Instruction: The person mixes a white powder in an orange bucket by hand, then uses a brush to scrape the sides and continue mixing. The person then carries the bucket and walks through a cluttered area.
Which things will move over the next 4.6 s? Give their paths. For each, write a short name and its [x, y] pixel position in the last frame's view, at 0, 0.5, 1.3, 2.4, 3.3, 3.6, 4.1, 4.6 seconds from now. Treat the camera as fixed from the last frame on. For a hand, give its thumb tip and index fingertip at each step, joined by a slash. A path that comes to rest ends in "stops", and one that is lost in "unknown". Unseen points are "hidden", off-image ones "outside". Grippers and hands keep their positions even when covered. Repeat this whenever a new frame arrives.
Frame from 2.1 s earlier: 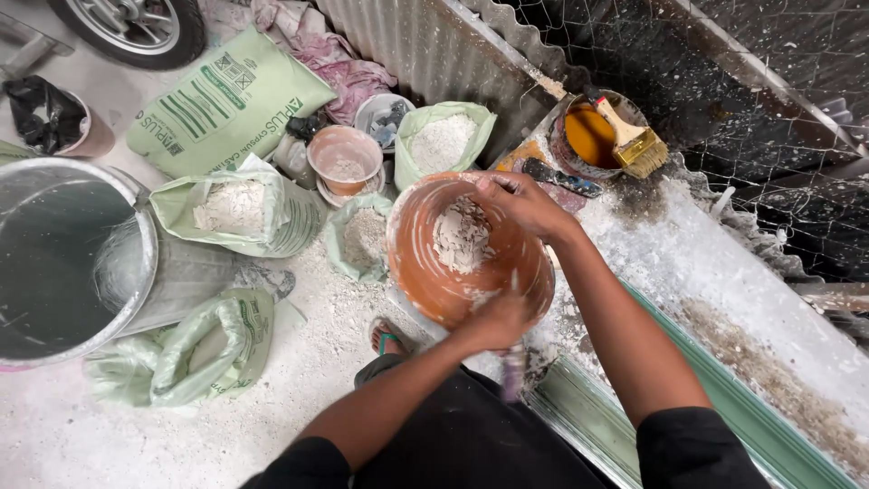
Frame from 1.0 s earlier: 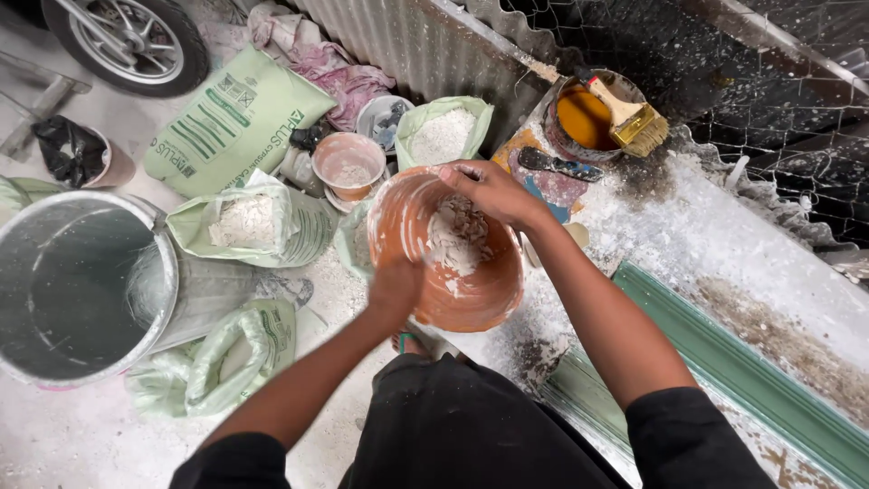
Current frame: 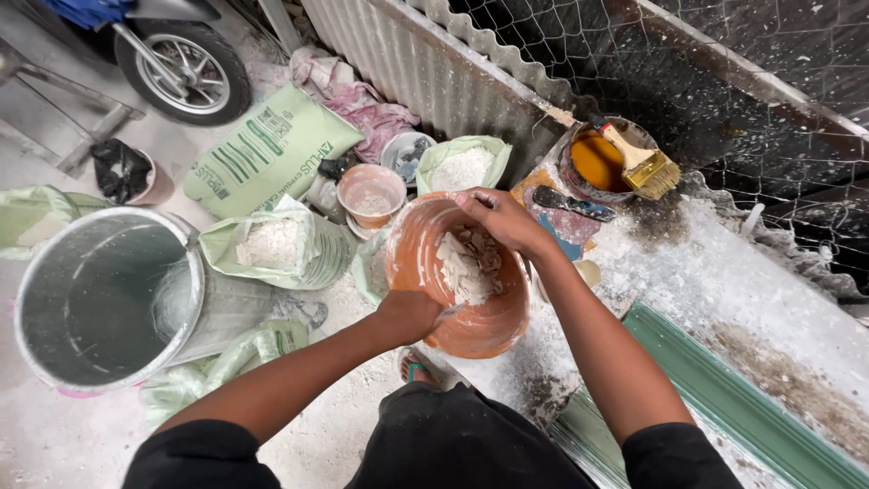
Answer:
orange plastic bucket: [458, 274] [447, 286] [441, 299] [413, 297] [415, 290] [421, 291] [429, 291] [423, 274]
putty knife with purple and yellow handle: [447, 314] [446, 314] [444, 314] [389, 288] [425, 317] [385, 285] [424, 293] hidden
left hand: [444, 301]/[434, 301] [413, 267]/[416, 236] [435, 339]/[433, 324] [395, 263]/[398, 256] [435, 278]/[443, 274] [402, 263]/[407, 264] [419, 312]/[418, 299] [401, 246]/[411, 228]
right hand: [459, 200]/[453, 204] [433, 209]/[430, 212] [432, 238]/[425, 211] [400, 220]/[393, 223] [406, 219]/[405, 218] [406, 219]/[402, 212] [429, 233]/[419, 221] [438, 220]/[415, 206]

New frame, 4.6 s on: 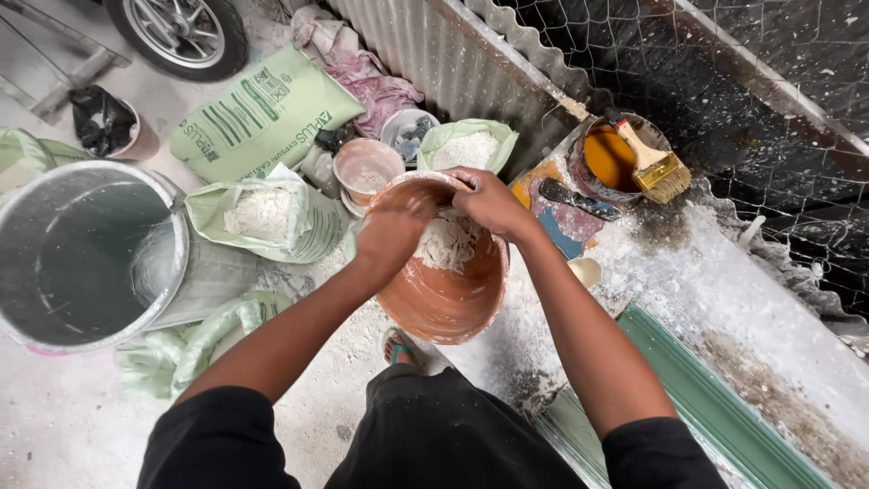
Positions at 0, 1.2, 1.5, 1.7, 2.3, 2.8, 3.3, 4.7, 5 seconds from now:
orange plastic bucket: [434, 258] [439, 262] [438, 260] [442, 256] [450, 266] [438, 275] [441, 282] [687, 278] [441, 265]
putty knife with purple and yellow handle: hidden [397, 219] [395, 217] [397, 220] hidden hidden hidden [577, 226] [577, 226]
left hand: [412, 226]/[423, 207] [379, 239]/[390, 215] [380, 238]/[382, 224] [378, 246]/[381, 225] [457, 250]/[452, 242] [431, 263]/[429, 266] [431, 286]/[434, 279] [542, 230]/[543, 209] [346, 278]/[378, 260]
right hand: [457, 202]/[432, 184] [437, 198]/[433, 193] [440, 196]/[434, 189] [446, 193]/[442, 179] [467, 203]/[457, 190] [437, 220]/[424, 209] [452, 224]/[438, 206] [762, 319]/[755, 292] [543, 261]/[523, 239]

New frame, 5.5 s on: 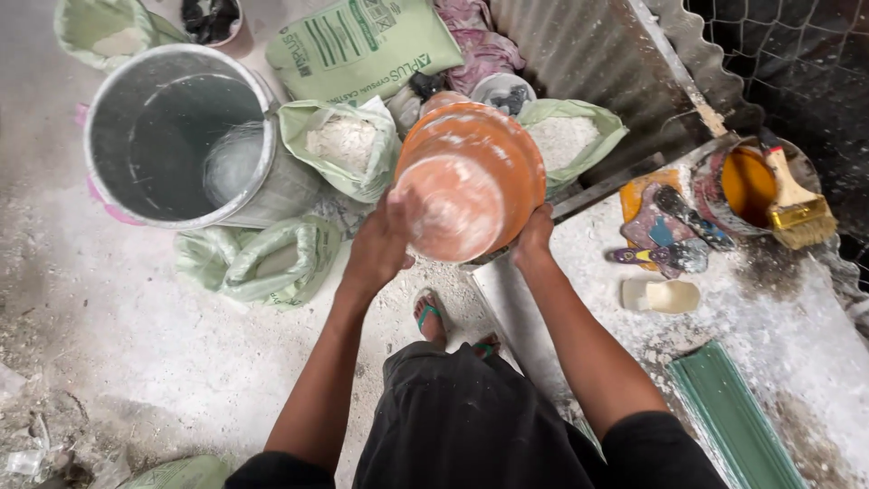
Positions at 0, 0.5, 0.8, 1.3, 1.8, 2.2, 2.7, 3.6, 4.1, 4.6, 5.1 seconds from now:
orange plastic bucket: [468, 179] [490, 135] [535, 177] [568, 235] [814, 362] outside outside outside [823, 443] [854, 423] [668, 331]
wide paintbrush with wooden handle: [792, 200] [792, 200] [792, 200] [792, 200] [792, 200] [792, 200] [805, 194] [795, 178] outside [847, 162] [671, 161]
left hand: [394, 201]/[397, 192] [562, 202]/[550, 139] [630, 173]/[612, 47] [519, 188]/[517, 184] [707, 304]/[716, 278] [760, 348]/[791, 307] [856, 216]/[830, 169] [849, 189]/[849, 177] outside outside [726, 174]/[745, 158]
right hand: [544, 202]/[519, 189] [540, 177]/[517, 148] [570, 206]/[551, 180] [689, 253]/[668, 264] [868, 462]/outside outside outside outside outside outside [731, 402]/[731, 365]

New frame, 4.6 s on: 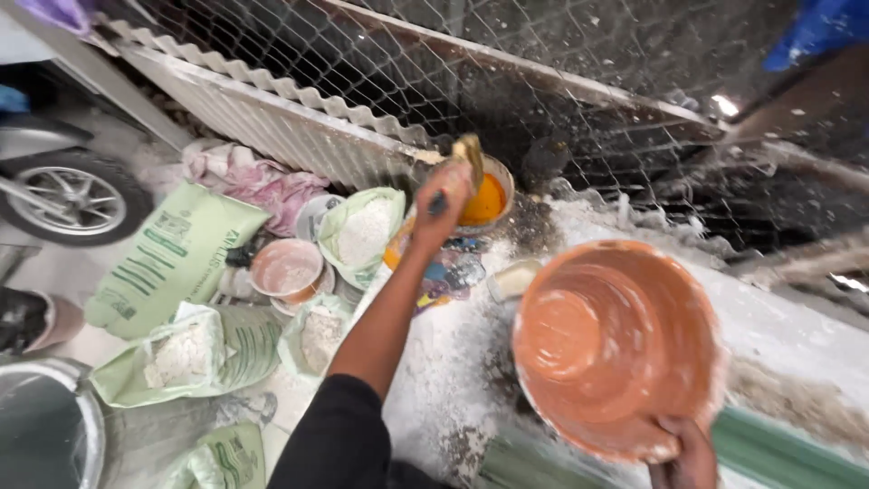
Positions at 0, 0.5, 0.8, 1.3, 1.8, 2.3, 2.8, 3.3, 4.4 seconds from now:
orange plastic bucket: [618, 350] [402, 394] [332, 414] [323, 407] [333, 423] [325, 420] [347, 403] [334, 390] [319, 414]
wide paintbrush with wooden handle: [459, 170] [279, 281] [307, 407] [364, 367] [364, 403] [350, 410] [355, 377] [347, 353] [353, 376]
left hand: [469, 184]/[468, 175] [227, 310]/[264, 275] [295, 422]/[299, 396] [374, 380]/[371, 363] [366, 407]/[361, 390] [357, 424]/[348, 413] [362, 396]/[363, 388] [344, 370]/[337, 357] [329, 385]/[328, 366]
right hand: [670, 418]/[658, 389] [468, 430]/[472, 384] [402, 426]/[398, 369] [396, 435]/[375, 386] [406, 444]/[384, 394] [398, 435]/[375, 388] [408, 424]/[402, 362] [403, 422]/[395, 367] [371, 433]/[360, 368]

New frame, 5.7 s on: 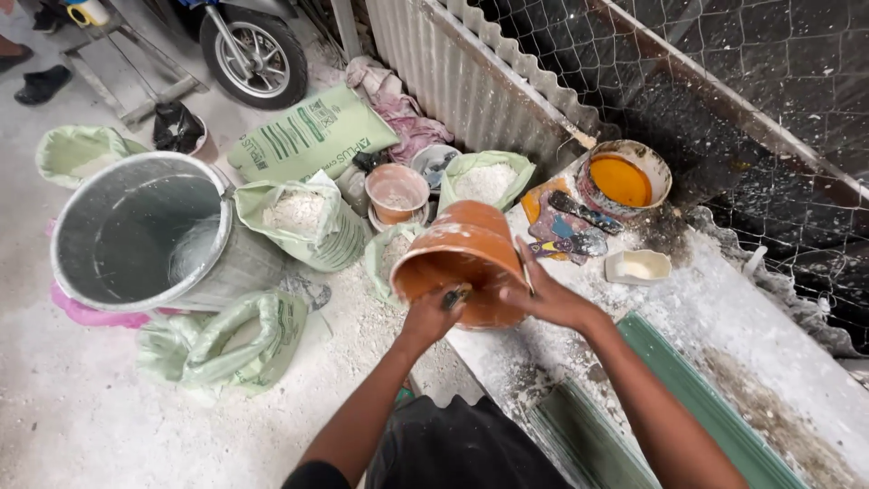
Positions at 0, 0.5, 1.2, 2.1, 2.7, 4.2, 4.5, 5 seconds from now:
orange plastic bucket: [462, 264] [452, 273] [442, 277] [440, 281] [454, 296] [432, 303] [431, 295] [431, 289]
wide paintbrush with wooden handle: [456, 295] [457, 282] [434, 315] [436, 287] [449, 276] [455, 286] [455, 292] [453, 302]
left hand: [464, 301]/[464, 281] [481, 283]/[468, 269] [440, 317]/[438, 291] [443, 290]/[449, 277] [473, 284]/[472, 274] [447, 296]/[451, 283] [472, 300]/[470, 302] [474, 316]/[467, 310]
right hand: [501, 301]/[516, 235] [499, 326]/[514, 267] [487, 324]/[505, 275] [492, 325]/[501, 269] [507, 264]/[497, 253] [427, 244]/[420, 234] [438, 234]/[429, 222] [433, 222]/[423, 214]

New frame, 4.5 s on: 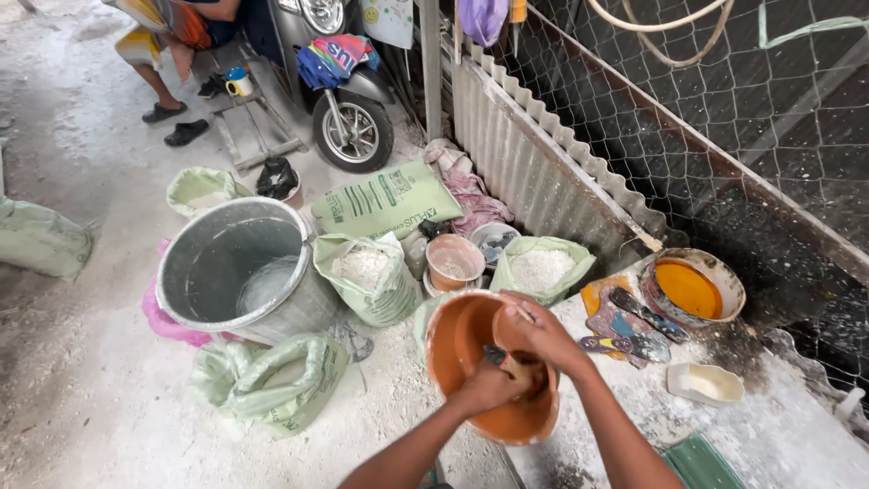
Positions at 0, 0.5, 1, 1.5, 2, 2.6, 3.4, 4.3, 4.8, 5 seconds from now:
orange plastic bucket: [492, 365] [492, 360] [496, 356] [503, 348] [498, 352] [498, 354] [495, 345] [593, 398] outside outside
wide paintbrush with wooden handle: [512, 367] [509, 377] [468, 344] [466, 307] [522, 356] [515, 374] [488, 360] [516, 241] [687, 277] [709, 276]
left hand: [528, 378]/[525, 380] [529, 394]/[521, 388] [470, 359]/[458, 353] [469, 316]/[471, 295] [543, 350]/[536, 351] [512, 361]/[520, 361] [494, 371]/[482, 364] [532, 242]/[520, 236] [688, 277]/[682, 271] [710, 276]/[703, 280]
right hand: [506, 309]/[497, 296] [504, 297]/[494, 288] [521, 292]/[507, 287] [532, 294]/[520, 289] [520, 298]/[507, 290] [505, 305]/[492, 299] [521, 286]/[509, 280] [657, 430]/[659, 396] outside outside

